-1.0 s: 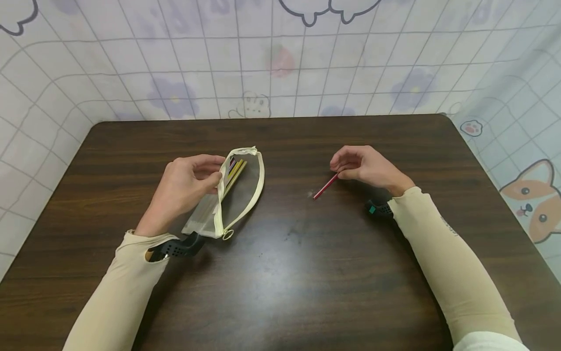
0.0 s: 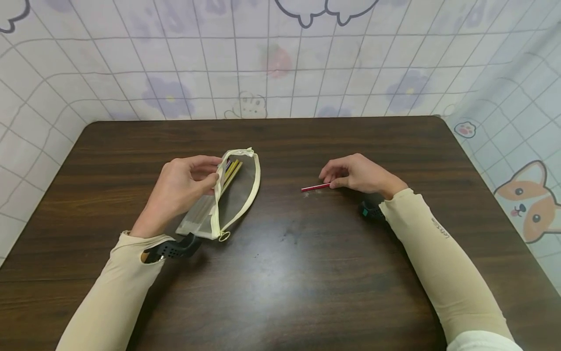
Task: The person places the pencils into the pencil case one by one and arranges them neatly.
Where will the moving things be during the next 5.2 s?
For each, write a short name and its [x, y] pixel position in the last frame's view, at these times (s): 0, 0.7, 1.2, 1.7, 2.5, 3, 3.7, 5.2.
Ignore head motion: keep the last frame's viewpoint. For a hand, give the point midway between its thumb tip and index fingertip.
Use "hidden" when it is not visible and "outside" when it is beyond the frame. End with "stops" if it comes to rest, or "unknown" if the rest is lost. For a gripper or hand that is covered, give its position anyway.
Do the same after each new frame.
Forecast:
red pencil: [324, 185] [325, 179] [335, 174] [334, 166] [314, 177] [284, 176] [248, 180] [231, 185]
right hand: [323, 184] [322, 178] [322, 164] [325, 151] [315, 161] [291, 163] [258, 169] [236, 179]

